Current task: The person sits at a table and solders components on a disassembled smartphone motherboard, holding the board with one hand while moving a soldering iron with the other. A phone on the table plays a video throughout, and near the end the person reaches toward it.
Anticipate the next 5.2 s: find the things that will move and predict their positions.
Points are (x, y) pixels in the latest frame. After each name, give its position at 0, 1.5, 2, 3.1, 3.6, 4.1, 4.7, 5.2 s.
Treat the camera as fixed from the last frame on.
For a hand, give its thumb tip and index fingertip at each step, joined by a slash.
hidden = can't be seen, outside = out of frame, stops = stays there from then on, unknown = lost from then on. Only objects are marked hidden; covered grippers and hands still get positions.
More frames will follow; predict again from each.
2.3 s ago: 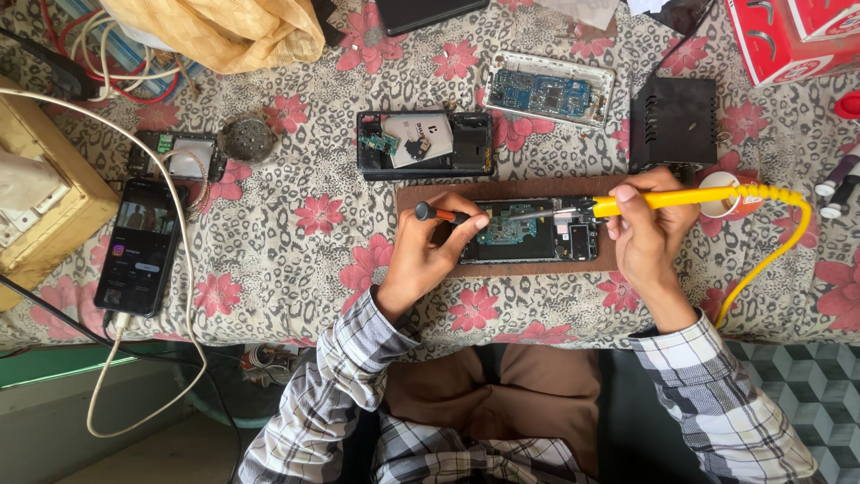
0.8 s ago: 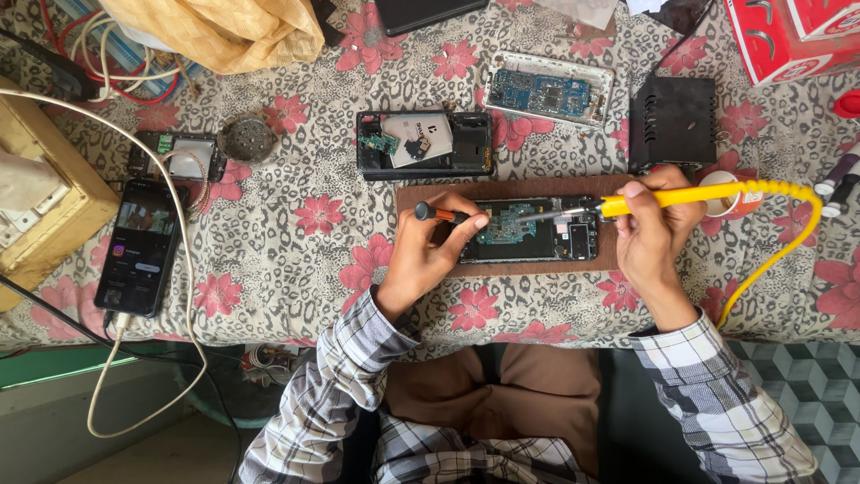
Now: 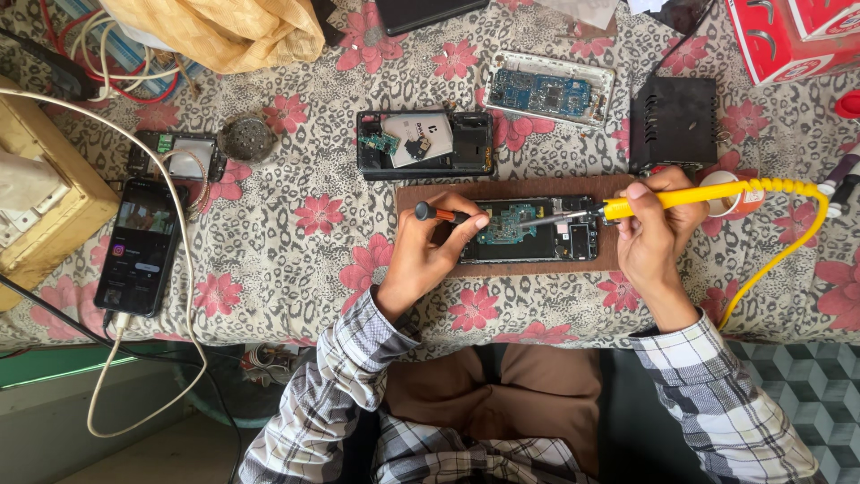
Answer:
yellow soldering iron: (658, 200) (638, 206) (632, 208) stops
left hand: (482, 220)/(476, 216) (483, 219)/(477, 215) (483, 220)/(476, 218) (485, 219)/(478, 216) (469, 205)/(464, 209) stops
right hand: (636, 189)/(644, 200) (612, 196)/(610, 204) (603, 201)/(596, 207) (600, 200)/(592, 204) stops

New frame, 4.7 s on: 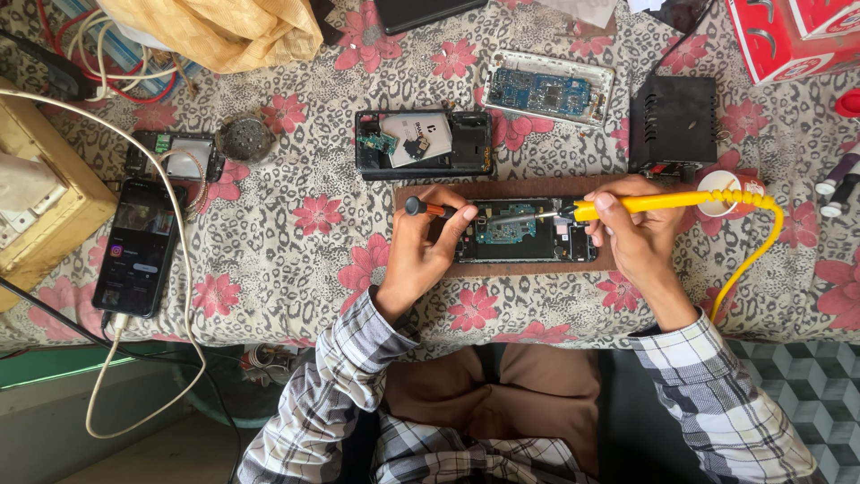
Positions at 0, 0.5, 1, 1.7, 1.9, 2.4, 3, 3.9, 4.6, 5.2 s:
right hand: (603, 198)/(595, 201) (604, 196)/(597, 199) (604, 196)/(597, 198) (603, 198)/(596, 200) (603, 199)/(598, 199) (607, 196)/(603, 199) (614, 189)/(613, 196) (609, 191)/(608, 196) (615, 190)/(609, 196) (619, 188)/(615, 195)

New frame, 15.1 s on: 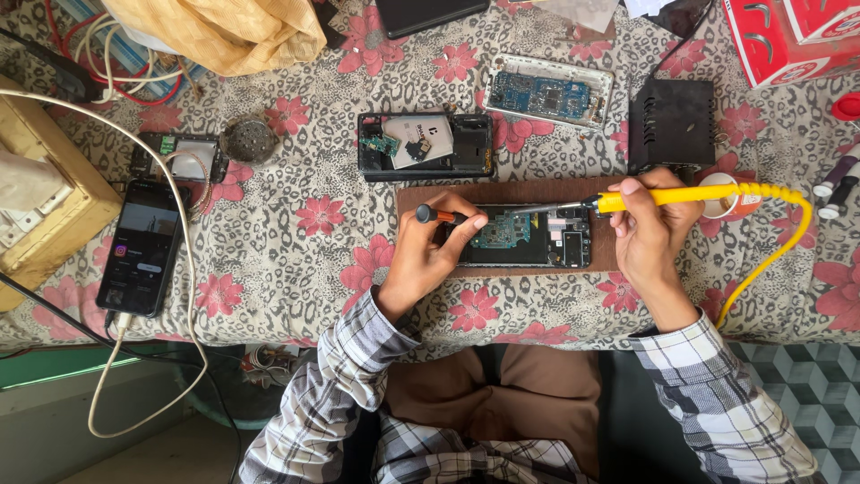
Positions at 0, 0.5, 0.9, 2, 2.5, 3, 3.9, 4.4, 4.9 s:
right hand: (630, 182)/(630, 194) (627, 184)/(630, 199) (628, 186)/(633, 201) (633, 185)/(638, 200) stops

